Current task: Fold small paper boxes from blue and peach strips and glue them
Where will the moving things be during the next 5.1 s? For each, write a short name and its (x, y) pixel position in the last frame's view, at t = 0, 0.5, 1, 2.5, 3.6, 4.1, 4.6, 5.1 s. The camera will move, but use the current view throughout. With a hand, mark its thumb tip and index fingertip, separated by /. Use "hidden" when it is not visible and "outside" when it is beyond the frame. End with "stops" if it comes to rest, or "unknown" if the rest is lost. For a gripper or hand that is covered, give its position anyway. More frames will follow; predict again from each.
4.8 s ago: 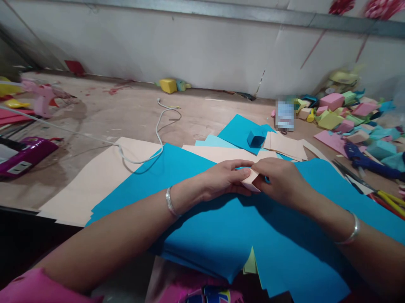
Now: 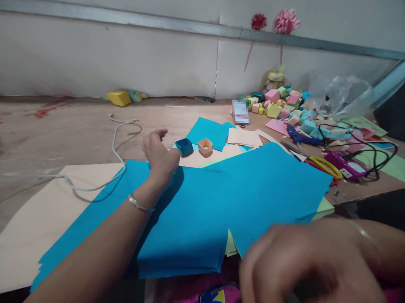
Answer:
long peach paper strip: (268, 137) (269, 137) (284, 76) (223, 181) (213, 182) stops
left hand: (171, 151)/(168, 133) (172, 151)/(169, 132) (172, 149)/(168, 131) (207, 194)/(198, 197) (195, 191)/(187, 196) (199, 190)/(188, 197) (196, 189)/(187, 197) (196, 187)/(186, 197)
right hand: outside (268, 140)/(275, 141) (285, 87)/(278, 93) (217, 189)/(220, 193) (234, 178)/(241, 183) stops

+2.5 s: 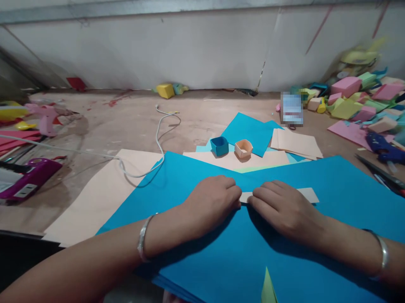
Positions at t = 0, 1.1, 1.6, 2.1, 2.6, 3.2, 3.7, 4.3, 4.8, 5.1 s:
long peach paper strip: (266, 197) (251, 194) (252, 194) (251, 194) (251, 193) (250, 192) (249, 193) (251, 193) (248, 189) (248, 185)
left hand: (239, 205)/(229, 205) (227, 197)/(217, 200) (232, 198)/(218, 202) (228, 196)/(217, 201) (228, 194)/(216, 201) (227, 193)/(216, 199) (229, 200)/(218, 197) (228, 205)/(221, 200) (230, 194)/(231, 181) (235, 187)/(245, 159)
right hand: (254, 204)/(256, 208) (277, 194)/(285, 201) (275, 195)/(285, 201) (275, 192)/(285, 198) (276, 191)/(286, 197) (274, 190)/(285, 195) (276, 192)/(284, 194) (276, 194)/(282, 193) (276, 186)/(279, 192) (267, 186)/(269, 193)

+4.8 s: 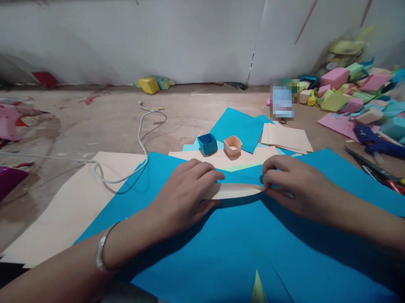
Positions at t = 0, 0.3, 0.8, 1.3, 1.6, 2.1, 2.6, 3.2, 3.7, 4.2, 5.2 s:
long peach paper strip: (237, 191) (235, 186) (219, 176) (211, 183) (211, 184) (210, 185) (211, 189) (209, 189) (212, 189) (220, 187) (246, 185)
left hand: (219, 197)/(220, 182) (223, 189)/(233, 159) (233, 182)/(233, 185) (246, 180)/(239, 182) (246, 182)/(241, 184) (247, 184)/(242, 186) (250, 189)/(247, 188) (248, 190)/(241, 195) (249, 191)/(243, 194) (247, 190)/(242, 194) (248, 187)/(239, 192)
right hand: (267, 186)/(270, 191) (257, 186)/(260, 193) (257, 181)/(257, 176) (252, 184)/(252, 176) (253, 180)/(251, 180) (253, 180)/(251, 184) (252, 185)/(251, 192) (256, 186)/(250, 193) (255, 186)/(254, 193) (258, 184)/(260, 191) (255, 183)/(258, 188)

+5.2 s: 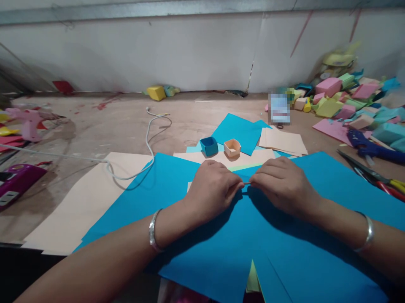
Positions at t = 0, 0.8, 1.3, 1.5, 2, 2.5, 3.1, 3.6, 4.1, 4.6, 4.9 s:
long peach paper strip: (244, 183) (247, 183) (247, 180) (249, 169) (249, 169) (246, 190) (248, 170) (248, 183) (246, 165) (244, 157) (243, 146)
left hand: (246, 185)/(237, 190) (242, 183)/(239, 188) (241, 183)/(235, 187) (235, 176)/(231, 179) (231, 172)/(228, 177) (247, 191)/(240, 194) (230, 169)/(226, 176) (247, 185)/(242, 187) (229, 170)/(224, 176) (222, 159)/(218, 167) (214, 141)/(214, 147)
right hand: (252, 181)/(255, 186) (256, 180)/(259, 188) (259, 175)/(261, 183) (268, 165)/(268, 172) (266, 167)/(266, 174) (249, 188)/(257, 195) (266, 169)/(274, 177) (253, 182)/(260, 190) (264, 162)/(262, 167) (269, 157)/(265, 160) (272, 150)/(271, 153)

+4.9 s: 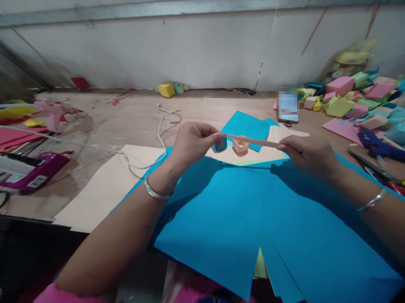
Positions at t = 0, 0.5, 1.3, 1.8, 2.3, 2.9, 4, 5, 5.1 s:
long peach paper strip: (252, 141) (248, 139) (264, 90) (215, 126) (212, 124) (219, 130) (223, 127) (260, 106) (259, 106)
left hand: (225, 135)/(224, 141) (210, 117)/(212, 126) (220, 111)/(222, 130) (260, 163)/(257, 169) (251, 164)/(249, 158) (250, 169)/(248, 163) (249, 171)/(248, 159) (249, 158)/(233, 157) (249, 159)/(240, 159)
right hand: (280, 146)/(278, 149) (279, 151)/(267, 147) (295, 142)/(273, 140) (251, 168)/(243, 145) (251, 174)/(243, 173) (247, 170)/(247, 174) (246, 168)/(252, 169) (251, 162)/(247, 162) (251, 162)/(248, 160)

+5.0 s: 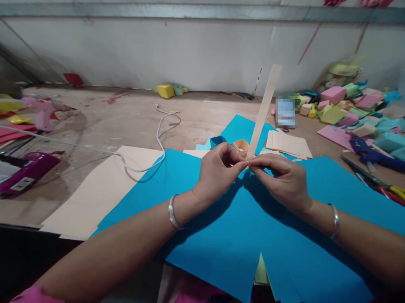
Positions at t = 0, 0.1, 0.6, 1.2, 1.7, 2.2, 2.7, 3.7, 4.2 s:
long peach paper strip: (263, 113) (261, 112) (249, 138) (247, 146) (248, 147) (252, 149) (254, 145) (250, 132) (251, 138)
left hand: (251, 163)/(236, 161) (251, 164)/(242, 164) (244, 165)/(248, 163) (243, 165)/(248, 166) (245, 164)/(249, 163) (245, 166)/(250, 167) (250, 168)/(252, 163) (249, 165)/(249, 165) (250, 162)/(250, 165)

